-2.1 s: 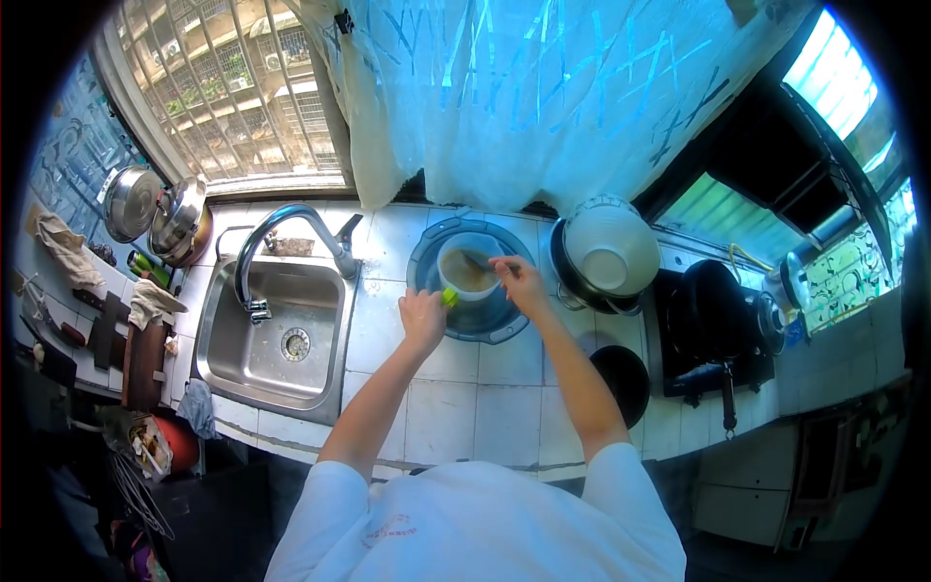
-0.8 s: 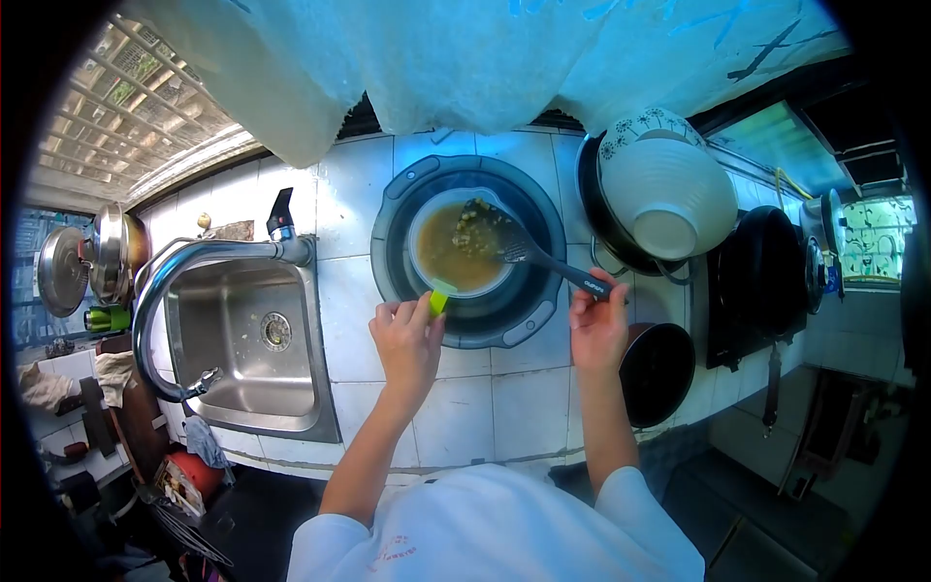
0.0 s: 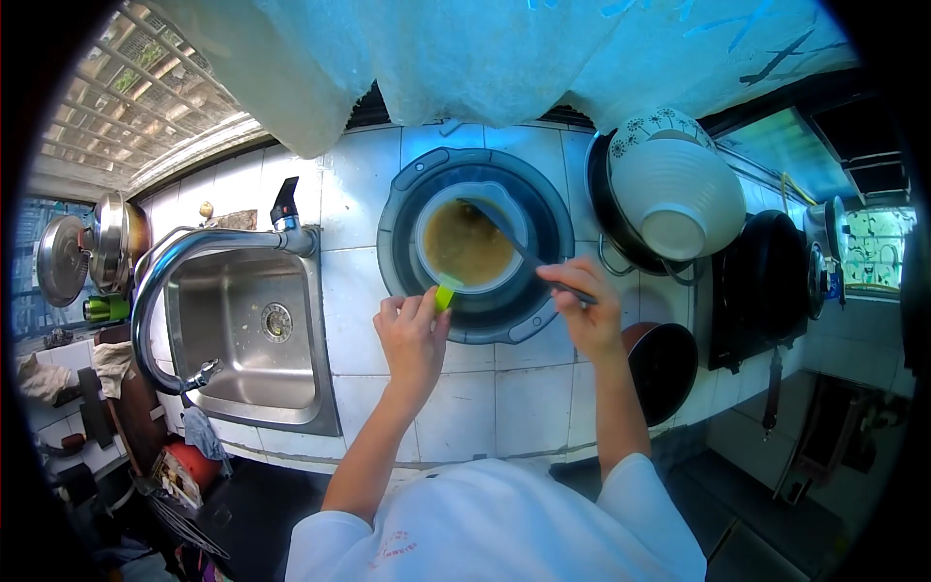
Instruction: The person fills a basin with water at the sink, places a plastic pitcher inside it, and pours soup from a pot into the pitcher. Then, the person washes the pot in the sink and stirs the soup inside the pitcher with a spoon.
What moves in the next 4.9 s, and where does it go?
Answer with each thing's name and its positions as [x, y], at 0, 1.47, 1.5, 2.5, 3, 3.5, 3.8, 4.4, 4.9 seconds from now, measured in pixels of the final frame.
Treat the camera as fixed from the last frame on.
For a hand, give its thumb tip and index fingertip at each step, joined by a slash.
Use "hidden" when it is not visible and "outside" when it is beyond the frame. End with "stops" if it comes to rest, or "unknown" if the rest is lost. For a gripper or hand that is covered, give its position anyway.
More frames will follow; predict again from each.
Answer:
dark slotted spoon: [524, 252] [547, 253] [547, 254] [525, 259] [536, 261] [528, 265] [550, 268] [539, 268] [536, 268]
plastic pitcher with green handle: [470, 240] [485, 234] stops
small pale food chunk: hidden [480, 238] [480, 238] [449, 245] [456, 231] [448, 238] [462, 239] [453, 244] [447, 242]
left hand: [446, 312]/[438, 291] [456, 305]/[449, 284] [456, 305]/[449, 284] [457, 305]/[449, 285] [457, 305]/[449, 285] [457, 306]/[448, 284] [450, 296]/[439, 275] [448, 262]/[458, 250] [445, 260]/[448, 251]
right hand: [556, 297]/[548, 272] [638, 273]/[599, 263] [638, 273]/[599, 263] [613, 280]/[577, 269] [615, 286]/[586, 278] [609, 293]/[580, 285] [637, 300]/[602, 287] [635, 297]/[597, 286] [631, 296]/[594, 285]

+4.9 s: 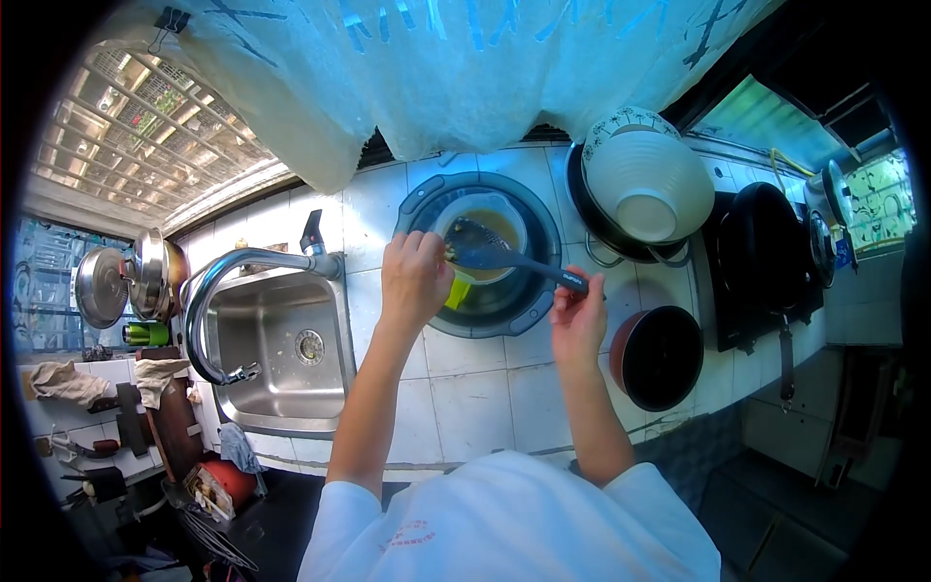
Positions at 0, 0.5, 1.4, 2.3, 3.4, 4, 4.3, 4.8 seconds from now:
dark slotted spoon: [518, 260] [526, 256] [542, 244] [494, 242] [526, 254] [484, 242] [510, 241] [524, 247]
small pale food chunk: [448, 252] [419, 278] [198, 495] hidden hidden hidden hidden hidden
left hand: [440, 260]/[441, 251] [412, 286]/[405, 279] [196, 503]/[193, 500] [402, 356]/[402, 343] [444, 318]/[439, 303] [440, 306]/[438, 285] stops
right hand: [605, 273]/[571, 269] [613, 276]/[581, 270] [616, 264]/[583, 252] [503, 246]/[507, 240] [603, 252]/[568, 253] [489, 250]/[493, 242] [532, 222]/[513, 233] [592, 248]/[562, 248]

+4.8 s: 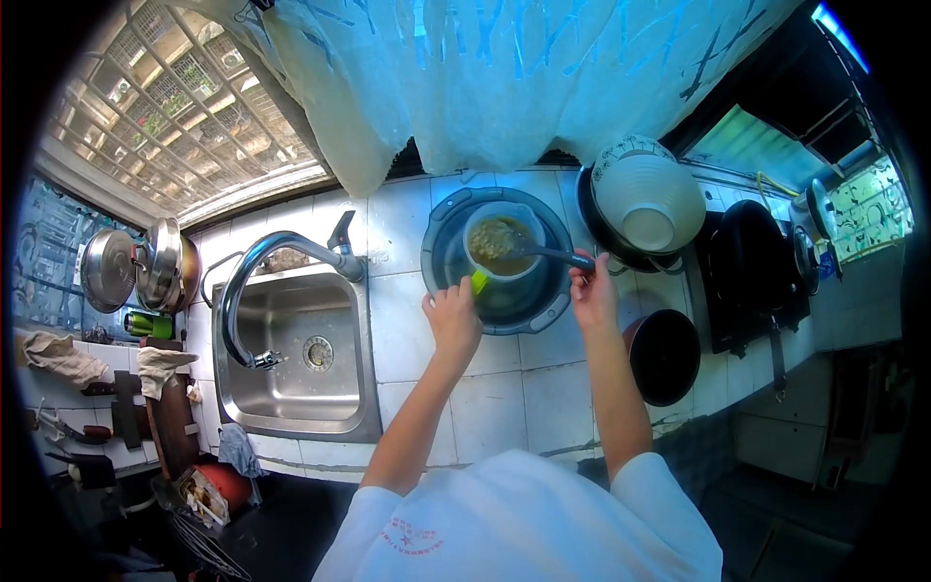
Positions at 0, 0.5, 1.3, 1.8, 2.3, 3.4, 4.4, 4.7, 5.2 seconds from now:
left hand: [465, 306]/[467, 279] [467, 302]/[467, 277] [475, 306]/[475, 283] [479, 305]/[480, 282] [479, 305]/[480, 281] [479, 304]/[480, 281] [482, 303]/[483, 280] [492, 305]/[491, 284] [495, 304]/[493, 283]
right hand: [604, 252]/[578, 253] [565, 243]/[556, 235] [586, 241]/[560, 249] [618, 260]/[588, 257] [566, 260]/[561, 254] [611, 252]/[584, 252] [528, 251]/[530, 248] [561, 244]/[554, 249] [615, 272]/[588, 268]

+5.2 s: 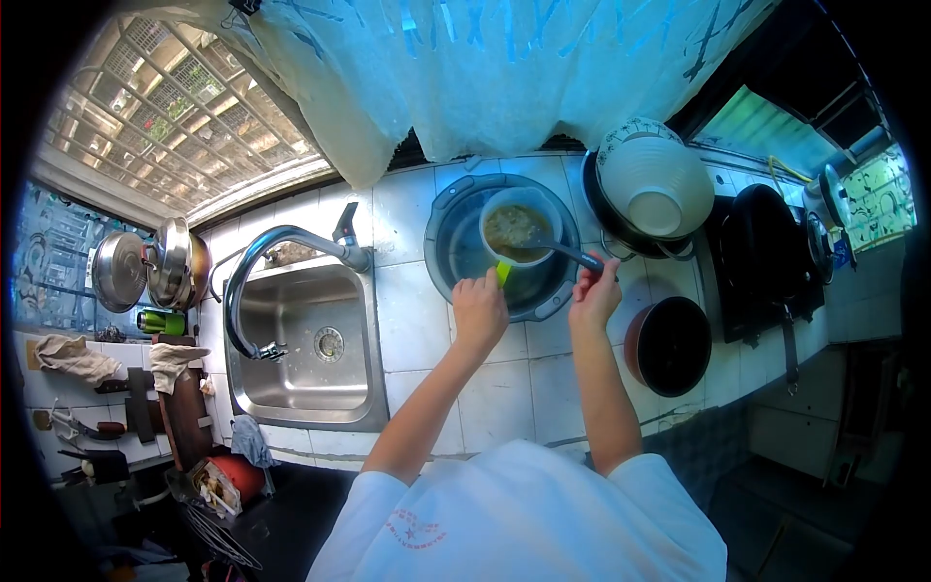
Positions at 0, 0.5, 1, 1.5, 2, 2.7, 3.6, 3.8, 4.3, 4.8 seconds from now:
dark slotted spoon: [559, 247] [559, 239] [542, 226] [556, 239] [564, 232] [538, 268] [552, 286] [548, 280] [546, 267] [540, 268]
left hand: [498, 291]/[496, 271] [497, 292]/[494, 269] [498, 292]/[494, 266] [498, 291]/[497, 269] [491, 302]/[485, 275] [470, 394]/[463, 374] unknown
right hand: [620, 258]/[592, 254] [604, 256]/[589, 249] [543, 227]/[545, 227] [607, 236]/[583, 239] [598, 242]/[589, 237] [557, 280]/[554, 267] [574, 317]/[577, 302] [565, 307]/[575, 296] [565, 300]/[574, 298] [558, 308]/[564, 303]

